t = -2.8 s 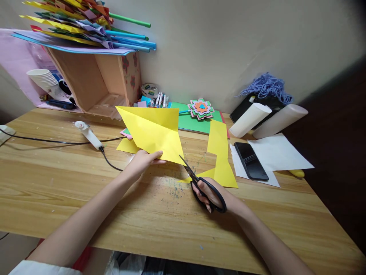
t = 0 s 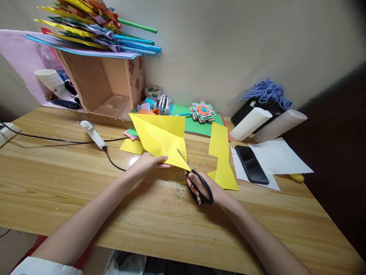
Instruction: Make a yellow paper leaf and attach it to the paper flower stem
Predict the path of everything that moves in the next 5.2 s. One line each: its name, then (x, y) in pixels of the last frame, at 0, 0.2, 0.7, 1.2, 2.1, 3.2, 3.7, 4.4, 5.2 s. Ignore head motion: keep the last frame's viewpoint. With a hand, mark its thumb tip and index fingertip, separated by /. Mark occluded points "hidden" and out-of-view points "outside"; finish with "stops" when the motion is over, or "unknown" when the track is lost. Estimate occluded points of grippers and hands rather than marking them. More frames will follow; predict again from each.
yellow paper sheet (leaf): (164, 138) (165, 138) (166, 139) (168, 142) (170, 143) (175, 148) (180, 149) stops
left hand: (170, 157)/(170, 150) (171, 158)/(172, 152) (172, 160)/(174, 157) (172, 163)/(176, 156) (172, 152)/(168, 144) (178, 159)/(173, 150) (182, 161)/(178, 152) stops
right hand: (188, 172)/(189, 186) (192, 170)/(188, 186) (188, 170)/(188, 184) (196, 167)/(189, 185) (187, 171)/(190, 185) (189, 173)/(188, 186) (192, 171)/(190, 189) (194, 168)/(188, 187) (192, 166)/(190, 181)

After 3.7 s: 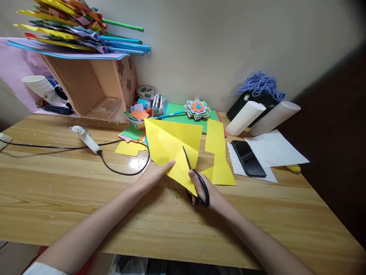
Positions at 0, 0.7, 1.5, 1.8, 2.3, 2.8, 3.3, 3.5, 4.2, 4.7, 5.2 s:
yellow paper sheet (leaf): (174, 148) (176, 148) (176, 148) (169, 137) (174, 141) (174, 141) (173, 141) (172, 141) (175, 143) (161, 136) (175, 148)
black scissors: (194, 178) (194, 175) (194, 172) (192, 174) (192, 175) (192, 174) (192, 174) (192, 174) (194, 172) (215, 165) (216, 157)
left hand: (177, 160)/(173, 152) (177, 162)/(173, 151) (177, 162)/(175, 151) (165, 151)/(164, 149) (167, 154)/(167, 152) (168, 154)/(168, 153) (168, 154)/(167, 152) (168, 154)/(167, 152) (170, 156)/(170, 153) (160, 148)/(158, 148) (175, 160)/(171, 158)
right hand: (187, 170)/(187, 188) (189, 167)/(185, 186) (187, 165)/(187, 179) (189, 167)/(187, 180) (197, 165)/(184, 180) (197, 164)/(186, 180) (190, 166)/(186, 179) (191, 166)/(187, 179) (191, 164)/(188, 177) (205, 163)/(212, 173) (226, 152)/(231, 151)

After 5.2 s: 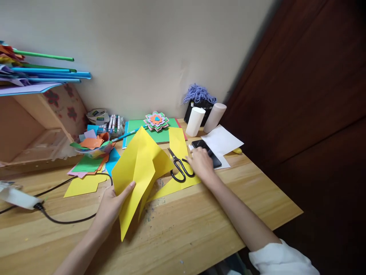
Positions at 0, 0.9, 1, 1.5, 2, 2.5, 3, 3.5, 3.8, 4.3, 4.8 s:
yellow paper sheet (leaf): (137, 170) (139, 174) (139, 174) (139, 174) (135, 171) (137, 163) (130, 169) (130, 166) (131, 167) (135, 167) (139, 172)
black scissors: (178, 165) (178, 165) (178, 165) (178, 165) (178, 165) (178, 165) (177, 165) (180, 158) (168, 178) (163, 190) (163, 182)
left hand: (138, 183)/(136, 181) (139, 183)/(137, 183) (139, 182)/(137, 182) (138, 183)/(137, 181) (137, 182)/(136, 182) (133, 185)/(133, 184) (128, 180)/(128, 178) (125, 179)/(126, 175) (126, 180)/(127, 175) (129, 180)/(131, 176) (136, 185)/(139, 181)
right hand: (188, 156)/(192, 155) (212, 156)/(219, 156) (211, 157)/(219, 158) (208, 155)/(219, 159) (193, 154)/(194, 156) (156, 179)/(150, 177) (177, 163)/(178, 163) (182, 164)/(184, 158) (172, 168)/(160, 182) (167, 178)/(153, 202) (165, 173)/(155, 191)

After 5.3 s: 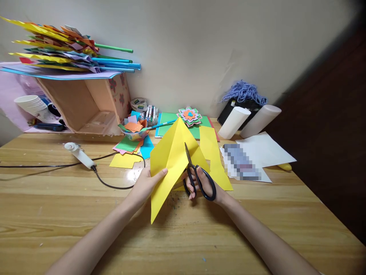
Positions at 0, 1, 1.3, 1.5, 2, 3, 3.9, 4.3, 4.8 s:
yellow paper sheet (leaf): (172, 157) (171, 158) (171, 158) (172, 159) (172, 158) (175, 162) (177, 164) stops
left hand: (169, 170)/(170, 167) (171, 170)/(171, 168) (171, 170)/(171, 169) (172, 172)/(171, 170) (173, 171)/(171, 169) (173, 173)/(172, 171) (175, 175)/(175, 175) stops
right hand: (197, 167)/(185, 181) (188, 172)/(187, 180) (188, 172)/(187, 181) (191, 171)/(187, 180) (189, 172)/(187, 180) (195, 167)/(189, 180) (195, 163)/(191, 179) (194, 164)/(191, 177) (191, 166)/(190, 175)

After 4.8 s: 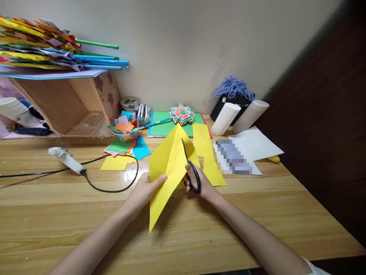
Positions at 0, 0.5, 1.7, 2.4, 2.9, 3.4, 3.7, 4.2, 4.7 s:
yellow paper sheet (leaf): (170, 164) (170, 164) (171, 168) (172, 169) (172, 169) (173, 172) stops
black scissors: (190, 168) (190, 168) (193, 166) (194, 165) (194, 165) (195, 164) stops
left hand: (168, 176)/(169, 175) (168, 175)/(169, 174) (170, 178)/(171, 177) (171, 179)/(172, 181) (172, 179)/(172, 179) (172, 182)/(172, 181) stops
right hand: (184, 164)/(184, 174) (185, 164)/(184, 174) (187, 162)/(184, 171) (191, 160)/(187, 172) (187, 160)/(187, 170) (191, 158)/(188, 172) (190, 159)/(188, 171) (195, 156)/(191, 172) (195, 155)/(191, 170)

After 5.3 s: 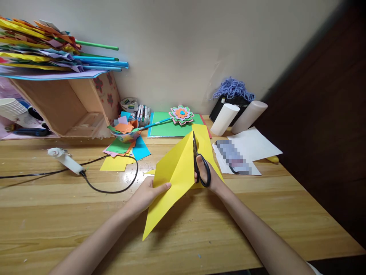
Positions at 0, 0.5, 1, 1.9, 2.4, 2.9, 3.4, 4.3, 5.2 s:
yellow paper sheet (leaf): (173, 175) (173, 175) (173, 175) (174, 177) (167, 168) (166, 167) (167, 171) (164, 163) (156, 164)
black scissors: (198, 161) (198, 162) (197, 162) (199, 162) (196, 163) (204, 159) (207, 161) (207, 161) (201, 161)
left hand: (173, 184)/(173, 184) (173, 184)/(174, 185) (173, 185)/(174, 185) (173, 186)/(173, 184) (168, 176)/(168, 175) (169, 175)/(168, 175) (169, 178)/(167, 175) (156, 166)/(154, 162) (159, 185)/(162, 172)
right hand: (198, 155)/(195, 171) (195, 158)/(194, 171) (193, 157)/(195, 170) (193, 155)/(194, 166) (191, 159)/(189, 168) (201, 161)/(204, 162) (190, 162)/(188, 167) (183, 170)/(184, 175) (206, 169)/(207, 162)

